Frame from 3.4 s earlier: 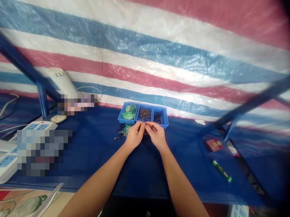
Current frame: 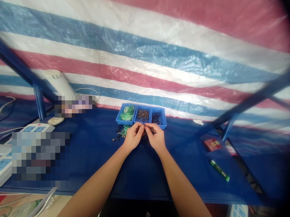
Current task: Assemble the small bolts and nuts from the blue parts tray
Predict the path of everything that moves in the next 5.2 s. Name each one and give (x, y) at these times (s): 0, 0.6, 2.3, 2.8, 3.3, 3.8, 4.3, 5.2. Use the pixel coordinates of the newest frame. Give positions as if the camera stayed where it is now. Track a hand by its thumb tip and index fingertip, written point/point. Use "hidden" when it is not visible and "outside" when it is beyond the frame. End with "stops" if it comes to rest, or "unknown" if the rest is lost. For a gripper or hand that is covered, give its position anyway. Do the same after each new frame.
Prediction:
left hand: (144, 127)/(144, 130) (143, 126)/(143, 129) (171, 165)/(177, 160) (150, 140)/(157, 141) (145, 135)/(149, 133) (146, 129)/(147, 123) (145, 128)/(146, 126) (143, 126)/(142, 132)

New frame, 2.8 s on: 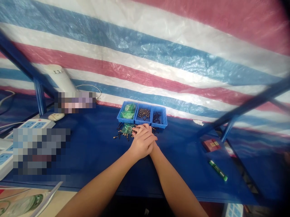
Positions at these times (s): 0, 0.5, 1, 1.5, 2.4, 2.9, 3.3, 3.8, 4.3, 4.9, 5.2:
left hand: (151, 139)/(158, 140) (146, 134)/(150, 132) (147, 128)/(148, 122) (146, 127)/(147, 125) (144, 125)/(143, 131) (145, 125)/(146, 128) (146, 127)/(147, 125) (146, 126)/(146, 124) (145, 126)/(146, 124) (146, 126)/(147, 125) (145, 125)/(146, 129)

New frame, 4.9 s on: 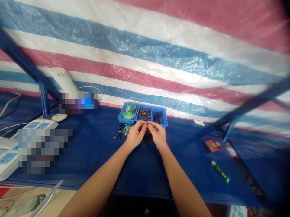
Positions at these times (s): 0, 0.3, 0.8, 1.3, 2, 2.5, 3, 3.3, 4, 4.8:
left hand: (146, 126)/(147, 125) (146, 125)/(146, 129) (146, 125)/(146, 130) (146, 126)/(146, 124) (146, 125)/(146, 126) (145, 125)/(145, 132) (145, 125)/(144, 132) (146, 125)/(146, 130) (142, 124)/(143, 128) (142, 125)/(143, 124)
right hand: (149, 125)/(148, 122) (148, 125)/(147, 123) (148, 126)/(147, 124) (149, 126)/(147, 123) (149, 126)/(147, 123) (147, 126)/(146, 124) (147, 126)/(145, 125) (148, 126)/(146, 124) (153, 124)/(150, 123) (145, 136)/(142, 135)

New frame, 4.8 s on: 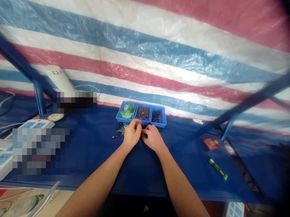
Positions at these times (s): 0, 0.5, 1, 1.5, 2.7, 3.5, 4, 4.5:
small black bolt: hidden (142, 127) (144, 123) stops
right hand: (144, 135)/(140, 134) (145, 130)/(141, 130) (147, 126)/(145, 123) stops

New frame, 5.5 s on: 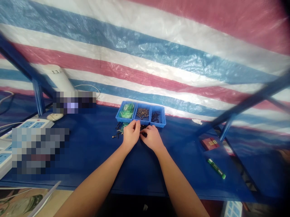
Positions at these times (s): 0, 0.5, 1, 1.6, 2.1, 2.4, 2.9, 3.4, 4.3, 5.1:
small black bolt: hidden hidden (142, 128) (144, 123) stops
left hand: (139, 122)/(139, 130) (140, 123)/(140, 130) (141, 123)/(141, 130) (143, 124)/(144, 126) stops
right hand: (141, 135)/(141, 133) (146, 133)/(140, 131) (146, 131)/(140, 129) (147, 126)/(146, 122) stops

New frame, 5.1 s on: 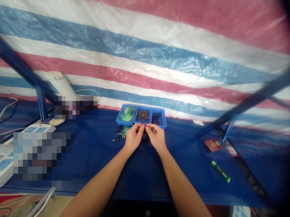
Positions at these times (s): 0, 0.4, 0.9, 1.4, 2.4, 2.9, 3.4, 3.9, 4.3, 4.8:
small black bolt: (145, 125) (146, 125) (154, 121) hidden hidden hidden hidden hidden hidden hidden
right hand: (147, 127)/(146, 125) (148, 126)/(147, 126) (158, 121)/(156, 120) (151, 134)/(150, 135) (147, 128)/(146, 128) (147, 128)/(146, 126) stops

